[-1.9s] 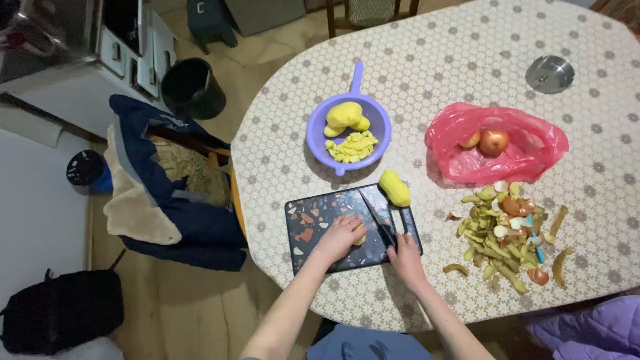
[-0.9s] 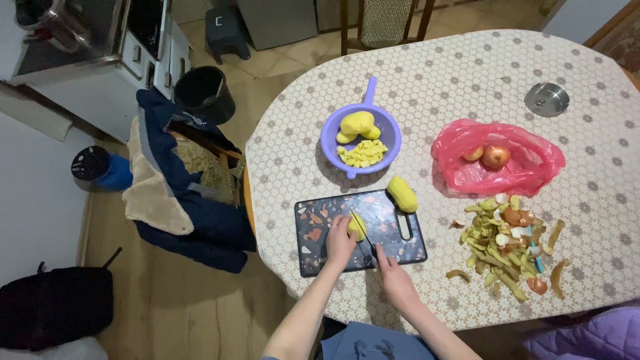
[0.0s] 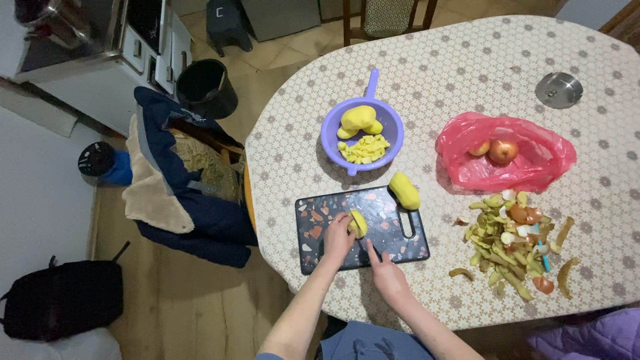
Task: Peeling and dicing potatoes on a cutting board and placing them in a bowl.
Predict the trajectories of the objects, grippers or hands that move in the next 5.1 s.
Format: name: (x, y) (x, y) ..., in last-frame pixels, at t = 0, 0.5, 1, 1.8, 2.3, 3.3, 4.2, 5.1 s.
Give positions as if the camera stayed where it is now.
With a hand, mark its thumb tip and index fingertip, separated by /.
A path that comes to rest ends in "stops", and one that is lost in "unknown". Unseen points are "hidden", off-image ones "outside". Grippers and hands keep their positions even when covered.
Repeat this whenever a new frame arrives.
black-handled kitchen knife: (367, 241) (364, 236) (375, 254) (392, 235) (393, 226) (393, 226) (385, 225) (400, 235)
peeled potato piece: (360, 224) (360, 223) (362, 221) (371, 212) (375, 215) (369, 213) stops
peeled potato piece: (353, 227) (354, 225) (355, 225) (355, 224) (346, 214) (345, 215) (348, 220) (354, 215)
left hand: (353, 229)/(352, 218) (355, 230)/(353, 219) (353, 230)/(351, 218) (359, 236)/(357, 215) (359, 226)/(378, 210) (372, 211)/(369, 198) (362, 225)/(338, 217) (363, 230)/(345, 204)
right hand: (382, 268)/(368, 241) (374, 259)/(365, 238) (398, 288)/(382, 257) (399, 256)/(401, 240) (398, 247)/(401, 236) (398, 247)/(401, 236) (389, 241)/(391, 236) (395, 241)/(395, 238)

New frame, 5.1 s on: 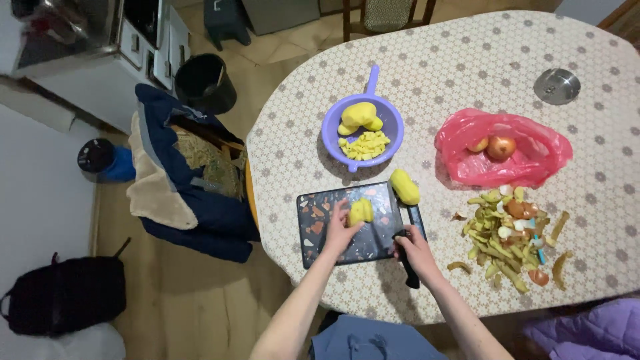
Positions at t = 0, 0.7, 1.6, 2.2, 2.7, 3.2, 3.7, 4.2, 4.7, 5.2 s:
black-handled kitchen knife: (401, 232) (405, 246) (515, 248) (587, 239) (575, 227) (552, 233) (436, 234) (387, 228) (387, 223) (389, 212)
peeled potato piece: (356, 213) (382, 242) (475, 234) (497, 221) (486, 219) (437, 218) (359, 225) (339, 225) stops
left hand: (364, 227)/(347, 202) (377, 263)/(374, 236) (486, 255)/(475, 227) (502, 234)/(498, 214) (507, 244)/(491, 214) (456, 233)/(441, 215) (370, 231)/(353, 218) (346, 230)/(334, 217) (343, 227)/(333, 213) (372, 219)/(360, 194)
right hand: (396, 238)/(396, 235) (381, 266)/(412, 266) (506, 251)/(507, 280) (572, 242)/(570, 259) (562, 238)/(571, 244) (544, 244)/(549, 239) (439, 249)/(434, 232) (383, 239)/(390, 228) (381, 229)/(394, 222) (389, 216)/(396, 221)

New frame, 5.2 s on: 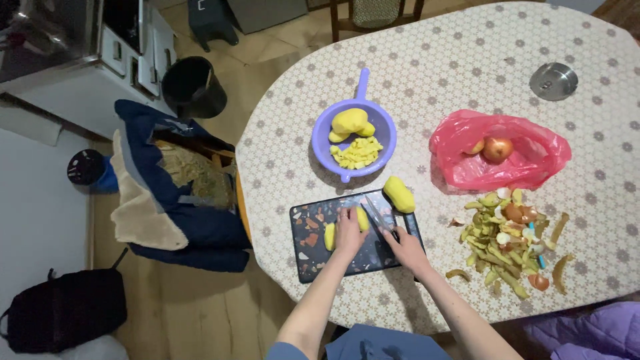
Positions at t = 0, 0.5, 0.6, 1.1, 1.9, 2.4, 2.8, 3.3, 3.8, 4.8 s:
black-handled kitchen knife: (384, 226) (396, 228) (396, 228) (422, 227) (494, 245) (506, 251) (547, 247) (506, 238) (405, 236) (381, 250)
peeled potato piece: (361, 219) (363, 218) (362, 217) (383, 218) (456, 239) (462, 230) (461, 238) (418, 229) (363, 227) (359, 228)
left hand: (368, 233)/(354, 208) (368, 228)/(357, 212) (366, 228)/(354, 213) (398, 227)/(388, 212) (472, 263)/(471, 228) (484, 256)/(475, 219) (483, 263)/(472, 223) (436, 247)/(422, 216) (375, 239)/(361, 215) (362, 241)/(358, 225)
right hand: (384, 232)/(392, 234) (397, 231)/(401, 236) (399, 232)/(403, 236) (424, 228)/(420, 230) (480, 255)/(500, 259) (500, 251)/(501, 273) (556, 232)/(539, 257) (508, 237)/(500, 239) (405, 245)/(404, 228) (388, 269)/(387, 246)

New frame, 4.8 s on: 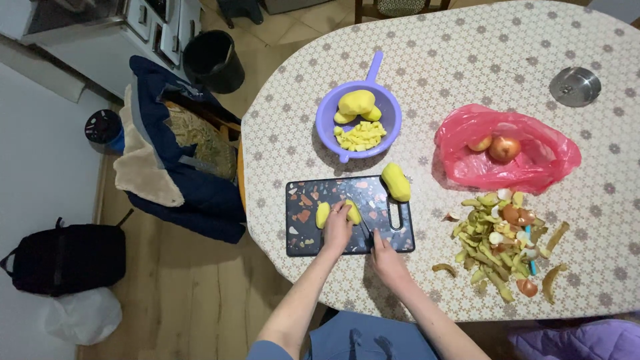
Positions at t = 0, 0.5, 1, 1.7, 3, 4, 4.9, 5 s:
black-handled kitchen knife: (368, 233) (365, 234) (361, 226) (375, 244) (356, 221) (362, 236) (355, 228) (355, 226)
right hand: (373, 252)/(376, 230) (368, 250)/(375, 248) (372, 244)/(376, 234) (379, 263)/(386, 267) (364, 242)/(371, 227) (364, 253)/(373, 245) (364, 247)/(369, 233) (365, 246)/(369, 232)

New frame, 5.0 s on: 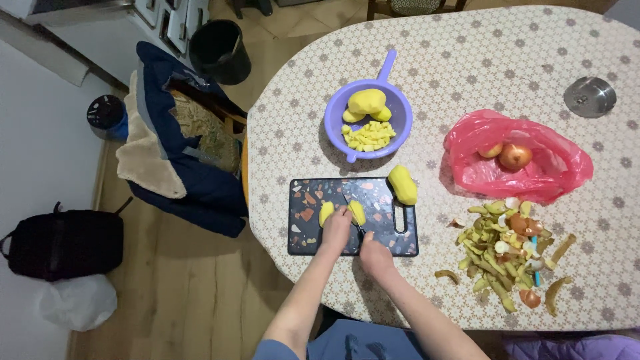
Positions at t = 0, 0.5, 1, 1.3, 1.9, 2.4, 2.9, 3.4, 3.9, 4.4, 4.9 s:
black-handled kitchen knife: (359, 227) (364, 239) (393, 266) (399, 245) (379, 228) (370, 233) (364, 227) (373, 242) (371, 240) (367, 232) (363, 230)
left hand: (349, 217)/(349, 216) (357, 210)/(356, 217) (350, 218)/(359, 215) (350, 218)/(363, 210) (357, 223)/(351, 204) stops
right hand: (368, 247)/(373, 234) (373, 260)/(377, 247) (398, 283)/(401, 284) (401, 262)/(407, 262) (378, 244)/(389, 245) (373, 251)/(380, 251) (374, 246)/(376, 237) (382, 261)/(384, 254) (374, 258)/(383, 257) (368, 251)/(377, 250) (370, 251)/(375, 241)

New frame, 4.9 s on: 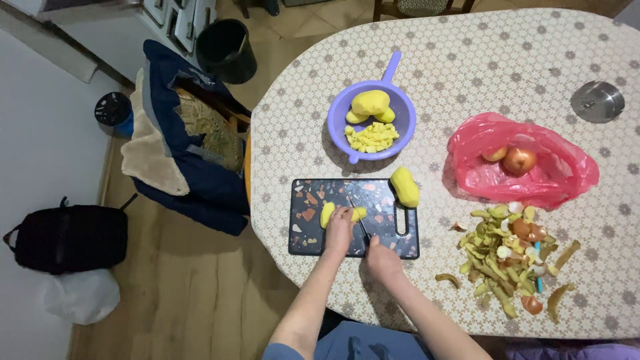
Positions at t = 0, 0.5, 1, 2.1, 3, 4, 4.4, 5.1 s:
black-handled kitchen knife: (365, 230) (378, 252) (371, 242) (373, 249) (365, 241) (370, 253) (367, 250) (360, 239)
right hand: (372, 252)/(377, 242) (380, 268)/(388, 270) (379, 260)/(381, 261) (380, 271)/(384, 257) (371, 260)/(377, 258) (377, 273)/(381, 263) (379, 269)/(377, 267) (372, 261)/(375, 251)

